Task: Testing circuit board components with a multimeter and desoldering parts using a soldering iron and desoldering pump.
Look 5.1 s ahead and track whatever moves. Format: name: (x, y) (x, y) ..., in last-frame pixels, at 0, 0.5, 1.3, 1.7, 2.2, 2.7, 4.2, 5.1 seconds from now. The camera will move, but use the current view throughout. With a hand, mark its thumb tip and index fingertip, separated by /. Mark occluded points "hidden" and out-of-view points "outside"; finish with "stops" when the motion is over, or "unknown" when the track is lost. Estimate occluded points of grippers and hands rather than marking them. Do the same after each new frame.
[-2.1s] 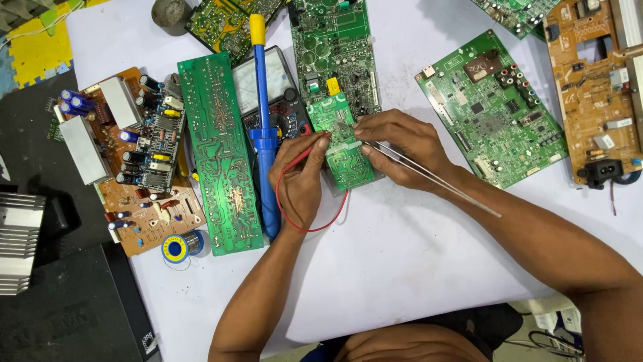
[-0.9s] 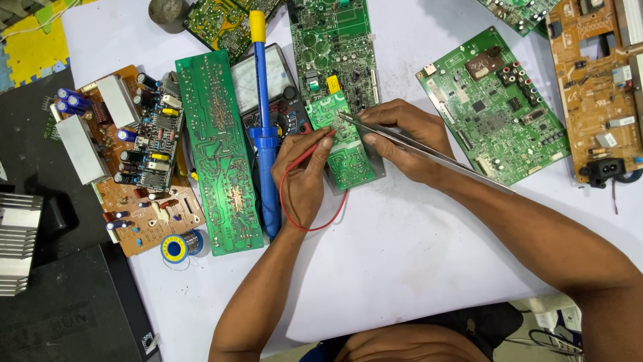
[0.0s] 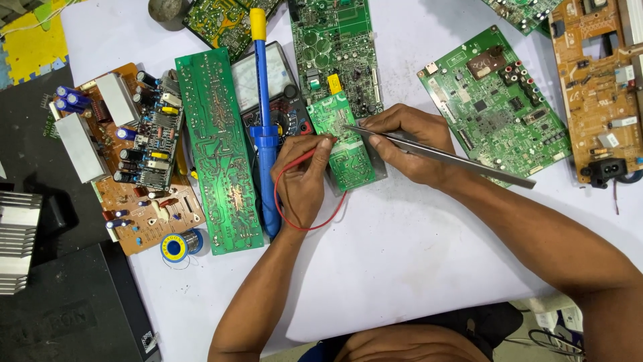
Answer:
long metal tweezers: (440, 156) (437, 154) (445, 149) (432, 153) (429, 154) (435, 147) (451, 144) (435, 148)
left hand: (328, 140)/(328, 136) (324, 139)/(327, 137) (317, 138)/(320, 135) (312, 140)/(317, 134) (317, 141)/(321, 138) (325, 140)/(326, 133) stops

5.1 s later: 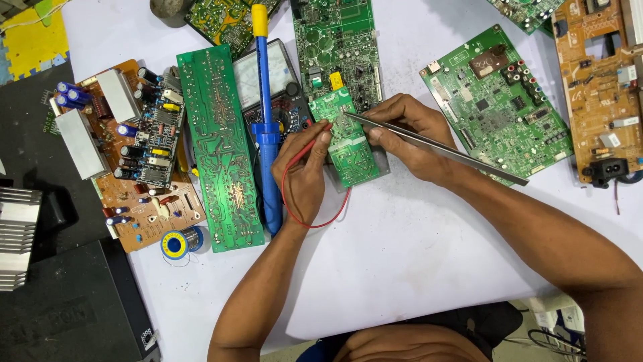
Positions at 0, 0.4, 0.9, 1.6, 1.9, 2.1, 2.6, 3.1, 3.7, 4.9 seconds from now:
long metal tweezers: (435, 147) (443, 147) (437, 149) (450, 140) (439, 145) (453, 144) (459, 135) (451, 137) (453, 137) (441, 155)
small green circuit board: (345, 138) (345, 138) (345, 138) (345, 138) (345, 138) (345, 138) (345, 138) (345, 138) (345, 138) (343, 151)
left hand: (328, 134)/(326, 123) (333, 135)/(330, 125) (331, 135)/(329, 125) (332, 137)/(332, 130) (328, 135)/(328, 124) (332, 137)/(330, 128) (330, 138)/(332, 134) (323, 138)/(329, 137) (326, 138)/(330, 137) (337, 136)/(332, 125)

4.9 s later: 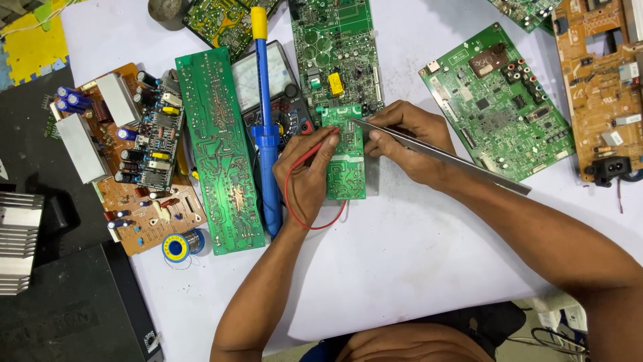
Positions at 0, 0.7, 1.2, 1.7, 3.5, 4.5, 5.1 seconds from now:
long metal tweezers: (441, 155) (463, 125) (507, 104) (479, 106) (394, 142) stops
red multimeter probe: (310, 152) (307, 154) (319, 164) (321, 154) (311, 195) stops
blue and yellow desoldering pump: (265, 134) (265, 134) (265, 134) (265, 134) (217, 129) (298, 146) (218, 111)
orange soldering iron: hidden hidden hidden hidden hidden (494, 71) (441, 125)
left hand: (336, 137)/(331, 126) (330, 136)/(330, 129) (339, 150)/(336, 135) (334, 144)/(332, 134) (244, 153)/(233, 139) (311, 199)/(312, 124) (217, 127)/(244, 77)
right hand: (372, 137)/(372, 129) (381, 129)/(382, 126) (415, 92)/(408, 91) (408, 108)/(384, 125) outside (490, 43)/(501, 63) (422, 111)/(441, 126)

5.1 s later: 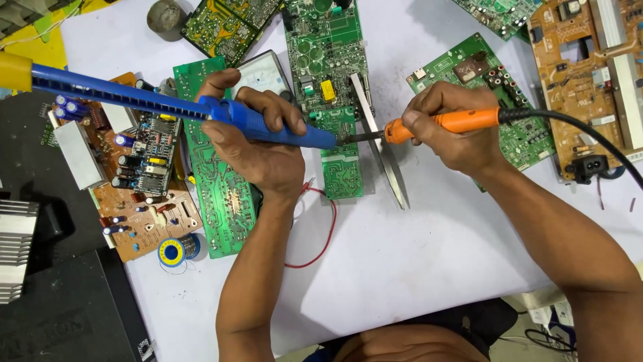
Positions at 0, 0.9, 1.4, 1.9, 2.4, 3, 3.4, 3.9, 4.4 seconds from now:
blue and yellow desoldering pump: (213, 114) (386, 184) (362, 185) (176, 105) (215, 113) (388, 178) (357, 170) (184, 111) (212, 108)
orange soldering iron: (427, 127) (586, 13) (488, 54) (423, 129) (421, 128) (478, 64) (517, 41) (418, 132) (418, 130)
left hand: (212, 128)/(238, 81) (375, 201)/(374, 175) (355, 204)/(357, 178) (151, 113)/(200, 79) (221, 123)/(246, 100) (381, 197)/(380, 171) (363, 195)/(359, 167) (166, 117)/(200, 83) (220, 115)/(241, 91)
right hand: (409, 114)/(426, 127) outside (502, 59)/(482, 33) (399, 129)/(404, 127) (400, 128)/(402, 130) (556, 88)/(489, 44) (530, 69)/(506, 29) (392, 121)/(399, 130) (396, 121)/(402, 131)

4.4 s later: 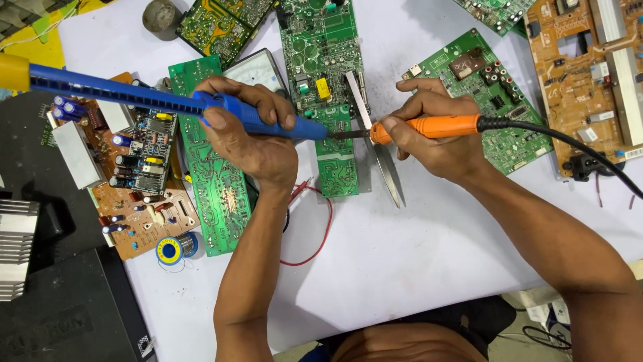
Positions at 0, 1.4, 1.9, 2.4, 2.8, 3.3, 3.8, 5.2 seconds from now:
blue and yellow desoldering pump: (203, 108) (185, 111) (209, 112) (363, 158) (390, 182) (189, 107) (208, 108) (194, 90)
orange soldering iron: (413, 128) (422, 121) (417, 130) (635, 12) (407, 108) (426, 119) (418, 130) (416, 130)
left hand: (210, 114)/(232, 90) (171, 120)/(216, 88) (215, 121)/(241, 95) (372, 180)/(355, 156) (376, 201)/(377, 180) (172, 116)/(217, 81) (201, 118)/(227, 85) (192, 97)/(232, 73)
right hand: (390, 119)/(397, 128) (396, 116)/(406, 126) (391, 125)/(398, 126) outside (422, 135)/(396, 88) (401, 112)/(408, 127) (393, 122)/(403, 136) (392, 126)/(397, 129)

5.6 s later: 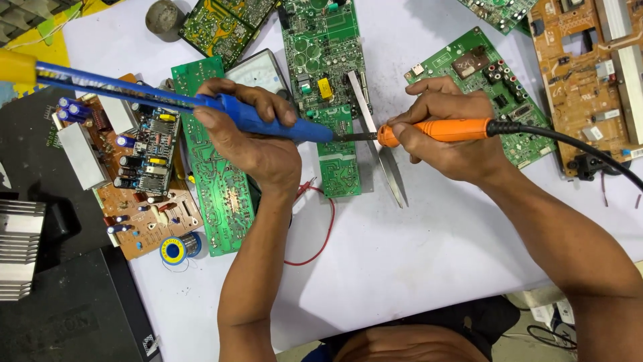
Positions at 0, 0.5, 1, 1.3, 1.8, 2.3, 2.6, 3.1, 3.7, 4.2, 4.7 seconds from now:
blue and yellow desoldering pump: (208, 106) (321, 115) (392, 183) (239, 94) (207, 108) (218, 114) (207, 100) (395, 187) (244, 96) (207, 103) (325, 128)
orange soldering iron: (421, 132) (636, 15) (406, 124) (452, 102) (428, 117) (426, 119) (551, 39) (406, 123) (458, 103) (425, 122) (624, 20)
left hand: (200, 116)/(229, 87) (353, 154)/(329, 126) (379, 202)/(380, 183) (270, 116)/(273, 93) (201, 113)/(228, 90) (220, 117)/(230, 90) (263, 108)/(243, 81) (385, 204)/(381, 186) (294, 121)/(273, 105) (207, 111)/(233, 86) (347, 155)/(328, 133)
right hand: (394, 129)/(405, 134) (635, 30)/(589, 2) (427, 147)/(398, 107) (428, 94)/(430, 96) (398, 115)/(406, 117) (399, 117)/(404, 116) (571, 40)/(556, 32) (420, 151)/(391, 111) (438, 85)/(442, 105) (402, 108)/(413, 125) outside

